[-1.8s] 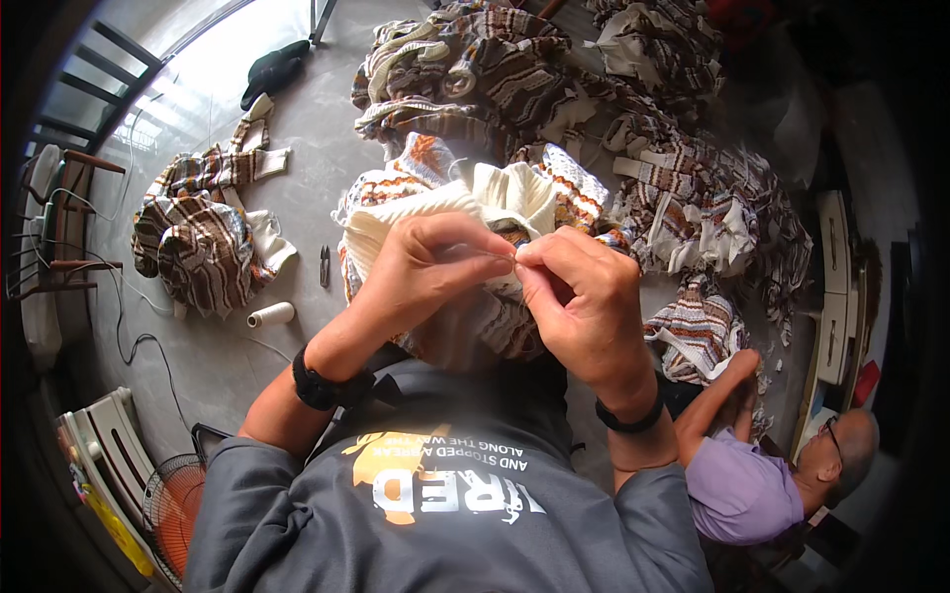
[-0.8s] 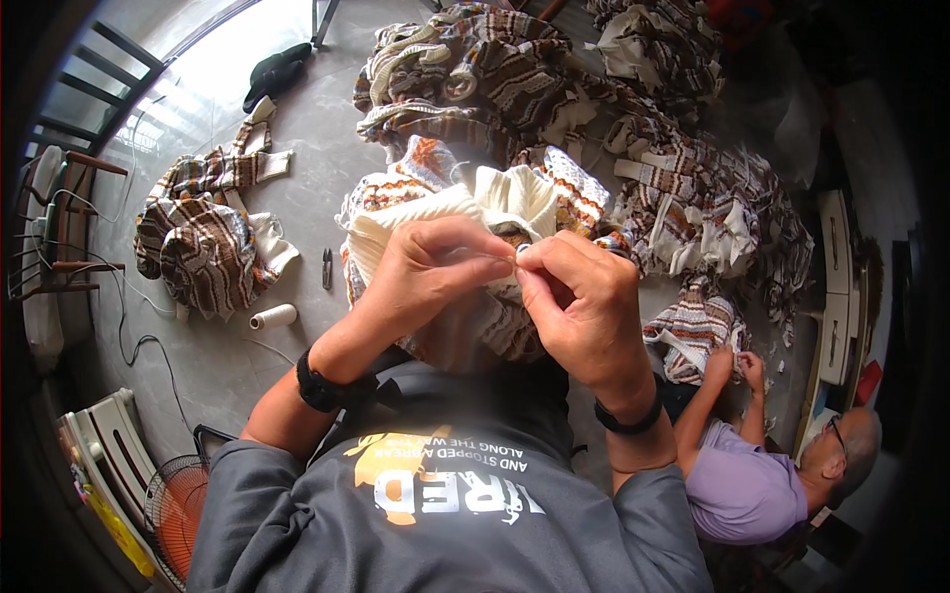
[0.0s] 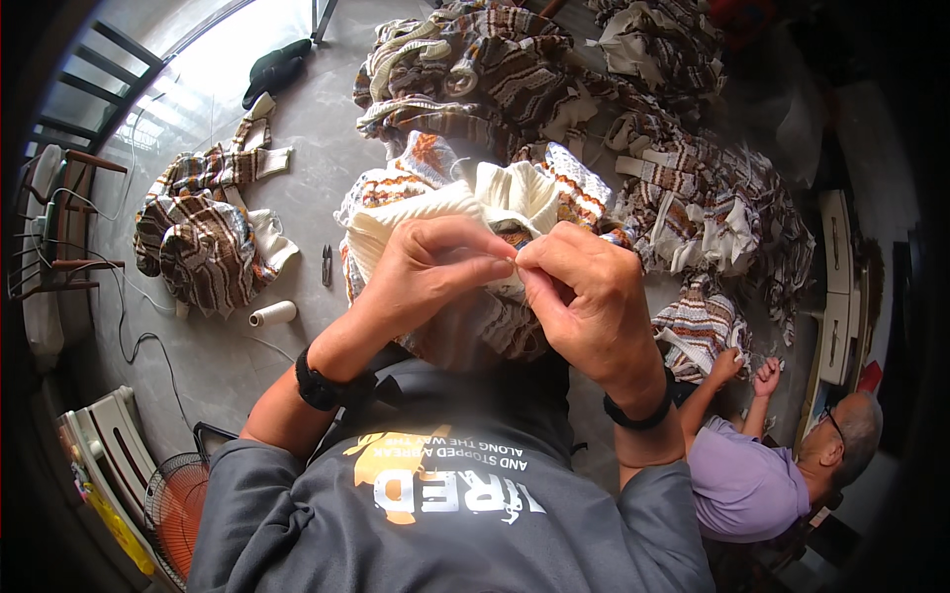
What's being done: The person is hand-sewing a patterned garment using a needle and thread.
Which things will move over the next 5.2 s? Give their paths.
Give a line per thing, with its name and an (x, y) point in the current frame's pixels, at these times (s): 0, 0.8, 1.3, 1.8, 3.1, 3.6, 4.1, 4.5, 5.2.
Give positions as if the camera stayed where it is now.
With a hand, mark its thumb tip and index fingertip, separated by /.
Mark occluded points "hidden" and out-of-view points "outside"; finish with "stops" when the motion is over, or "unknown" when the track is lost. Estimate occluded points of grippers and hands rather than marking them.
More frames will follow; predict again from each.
sewing needle with white thread: (515, 259) (515, 262) (517, 263) (517, 266) (517, 267) (556, 261) (547, 255) (542, 253) (513, 277)
right hand: (533, 266)/(530, 263) (532, 267)/(530, 264) (534, 268)/(531, 266) (534, 270)/(529, 267) (531, 270)/(528, 262) (628, 189)/(609, 204) unknown

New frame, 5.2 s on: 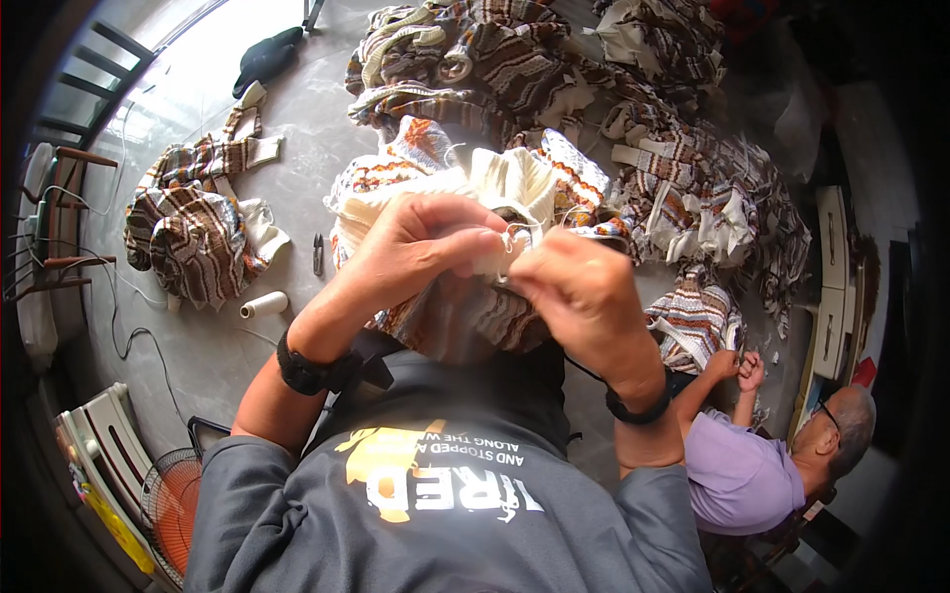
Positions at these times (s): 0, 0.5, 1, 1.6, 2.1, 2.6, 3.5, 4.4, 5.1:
sewing needle with white thread: (508, 267) (512, 250) (533, 249) (512, 253) (527, 245) (492, 235) (515, 258) (462, 275) (411, 314)
left hand: (491, 237)/(503, 232) (494, 238)/(503, 233) (494, 245)/(501, 239) (507, 260)/(506, 246) (500, 256)/(500, 241) (476, 233)/(475, 223) (440, 252)/(441, 241) (423, 258)/(411, 234) (402, 246)/(404, 232)
right hand: (524, 276)/(520, 270) (527, 262)/(527, 251) (544, 267)/(548, 258) (515, 262)/(519, 254) (546, 247)/(550, 237) (491, 253)/(495, 244) (529, 236)/(531, 234) (471, 280)/(478, 272) (426, 359)/(432, 360)

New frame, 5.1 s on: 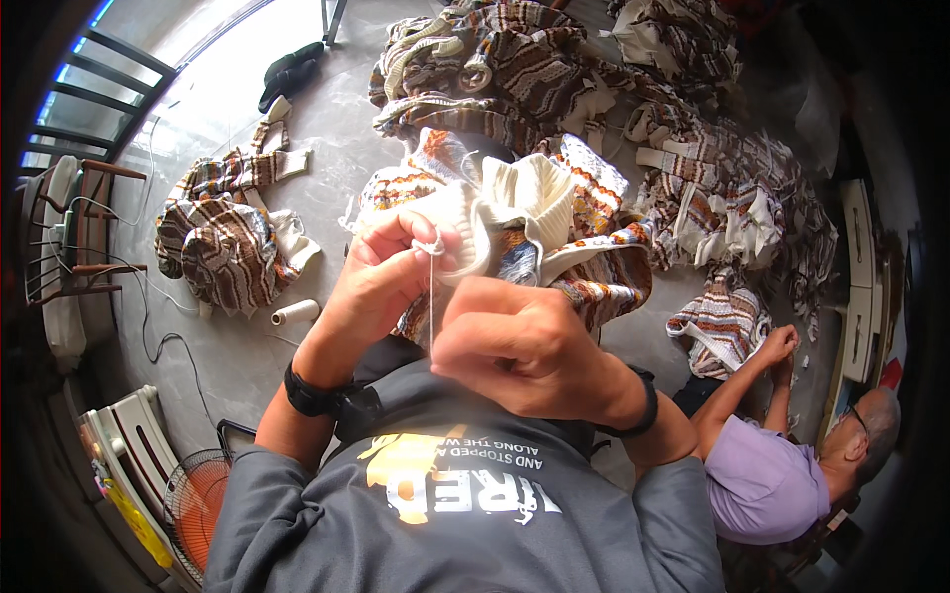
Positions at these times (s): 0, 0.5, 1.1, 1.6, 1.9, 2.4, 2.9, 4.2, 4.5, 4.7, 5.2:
sewing needle with white thread: (432, 319) (467, 296) (445, 283) (445, 285) (446, 282) (449, 283) (450, 285) hidden (670, 157) (632, 163) (496, 263)
left hand: (424, 255)/(426, 241) (420, 269)/(423, 254) (428, 278)/(427, 268) (429, 284)/(426, 277) (428, 282)/(426, 276) (433, 283)/(434, 276) (439, 286)/(451, 270) (456, 285)/(465, 266) (454, 270)/(461, 265) (457, 262)/(464, 262) (467, 259)/(477, 255)
right hand: (447, 363)/(451, 364) (495, 293)/(472, 265) (470, 293)/(471, 284) (472, 295)/(462, 279) (471, 288)/(463, 284) (471, 287)/(464, 282) (469, 286)/(463, 275) unknown

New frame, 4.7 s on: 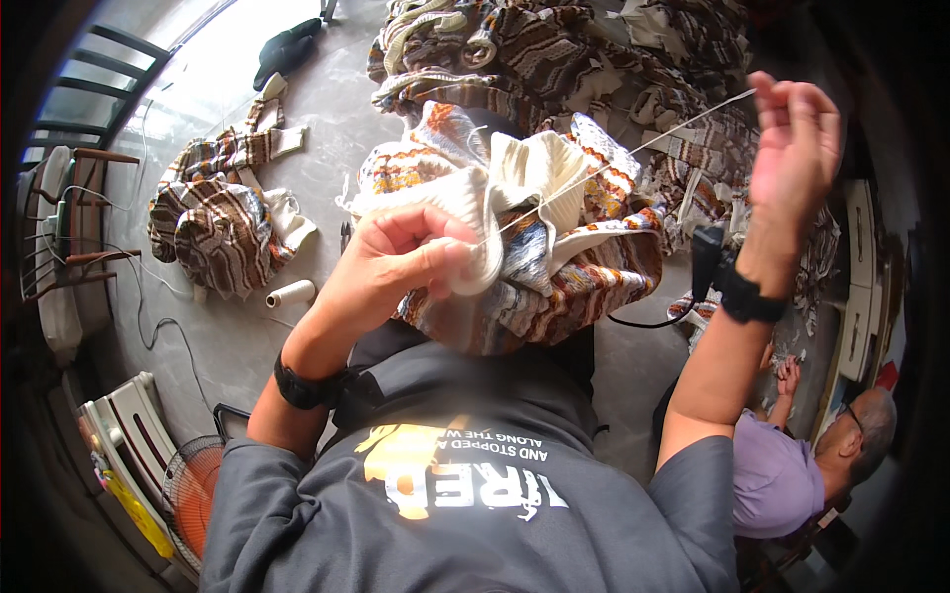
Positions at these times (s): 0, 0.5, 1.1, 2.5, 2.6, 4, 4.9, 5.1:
sewing needle with white thread: (646, 147) (501, 247) (493, 244) (496, 254) stops
left hand: (460, 244)/(467, 245) (471, 241)/(480, 237) (471, 243)/(471, 246) (478, 253)/(488, 246) (478, 253)/(487, 246) unknown
right hand: (801, 91)/(794, 84) (519, 250)/(519, 241) (516, 255)/(515, 246) (520, 259)/(513, 251) stops

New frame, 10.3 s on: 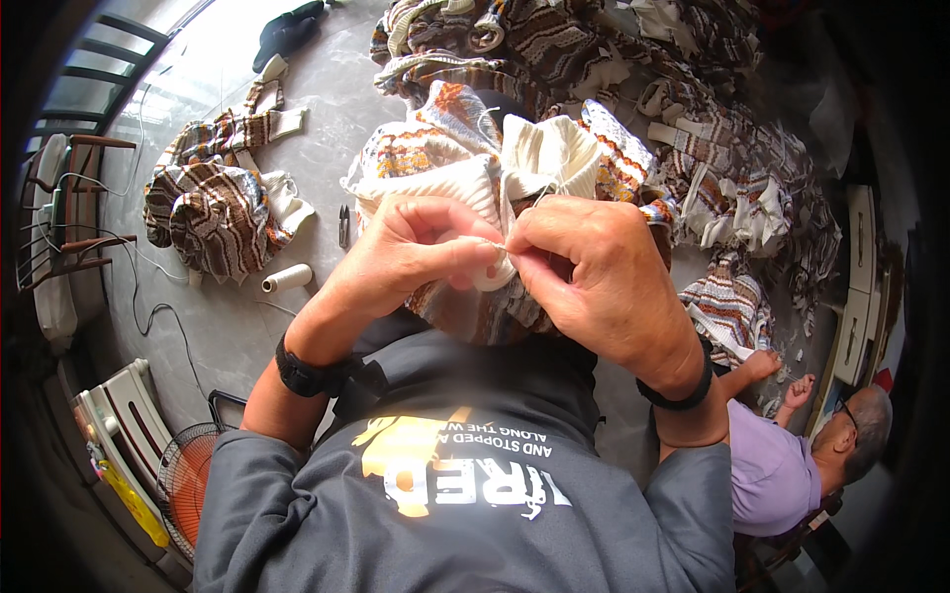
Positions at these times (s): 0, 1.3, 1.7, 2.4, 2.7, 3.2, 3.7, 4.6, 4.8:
sewing needle with white thread: (503, 246) (698, 363) (619, 309) (497, 237) (496, 253) (502, 219) (505, 231) (495, 227) (497, 248)
left hand: (487, 247)/(494, 240) (489, 268)/(493, 257) (490, 270)/(494, 259) (472, 259)/(480, 235) (441, 260)/(455, 248) (466, 224)/(482, 208) (487, 235)/(495, 227) (490, 239)/(502, 237) (494, 259)/(504, 248)

